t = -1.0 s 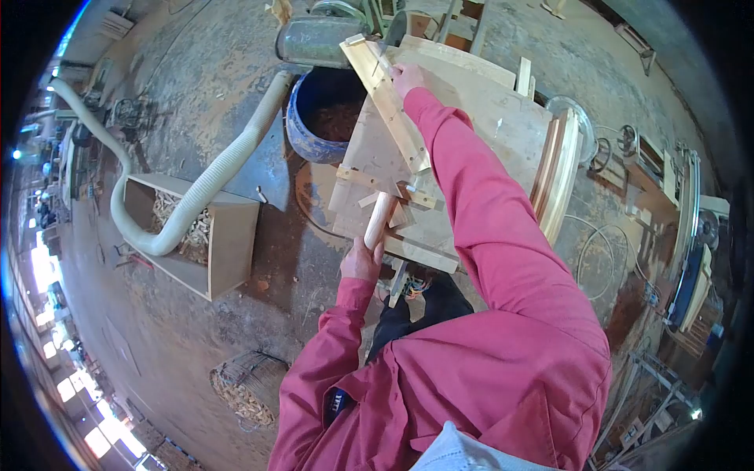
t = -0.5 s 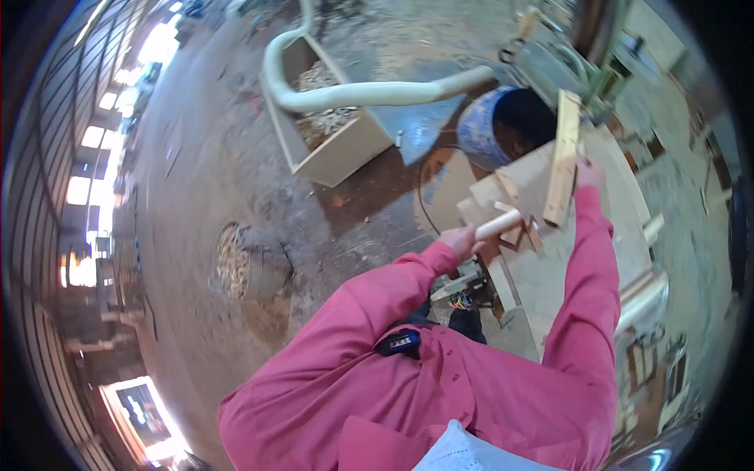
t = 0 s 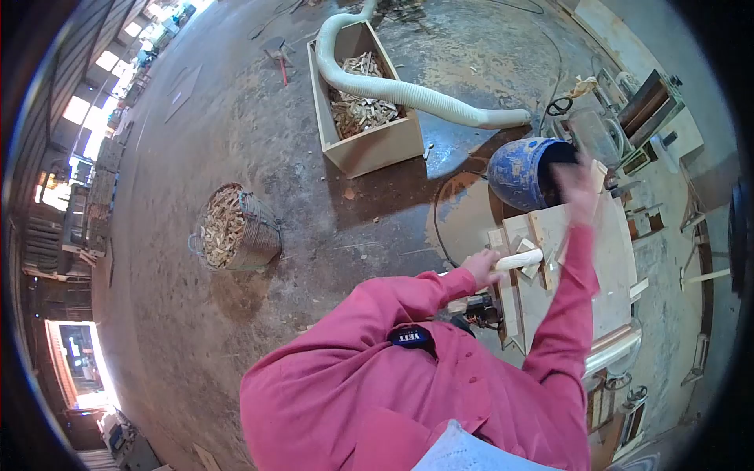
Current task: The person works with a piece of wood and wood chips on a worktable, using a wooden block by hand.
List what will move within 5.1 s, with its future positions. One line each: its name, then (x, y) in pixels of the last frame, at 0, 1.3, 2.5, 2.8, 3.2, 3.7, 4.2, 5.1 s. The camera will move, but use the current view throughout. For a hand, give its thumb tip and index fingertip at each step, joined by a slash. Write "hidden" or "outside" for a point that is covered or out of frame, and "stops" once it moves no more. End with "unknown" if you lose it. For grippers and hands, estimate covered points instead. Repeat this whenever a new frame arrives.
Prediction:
plywood sliding saw table with handle and angled fence: (571, 266) (567, 290) (572, 296) (567, 286) (571, 281) (576, 278) (597, 273) (585, 275)
long pale wooden strip: hidden hidden (604, 342) (591, 289) (582, 237) (586, 225) (603, 219) (594, 220)
left hand: (502, 275)/(496, 259) (500, 282)/(509, 304) (482, 279)/(478, 265) (489, 278)/(477, 268) (498, 276)/(482, 266) (503, 275)/(486, 266) (529, 266)/(514, 256) (510, 273)/(495, 263)
right hand: (575, 172)/(586, 164) (534, 299)/(510, 296) (567, 360)/(580, 356) (561, 320)/(576, 314) (567, 264)/(569, 267) (574, 254)/(573, 257) (592, 244)/(591, 247) (585, 247)/(586, 247)

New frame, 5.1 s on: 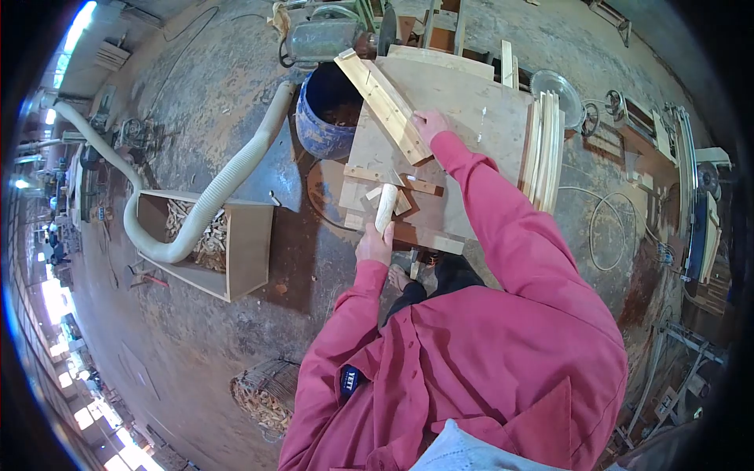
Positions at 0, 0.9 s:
plywood sliding saw table with handle and angled fence: (438, 141) (445, 113)
long pale wooden strip: (391, 92) (396, 63)
left hand: (391, 225)/(375, 233) (398, 189)/(382, 198)
right hand: (414, 117)/(417, 114) (411, 80)/(411, 79)

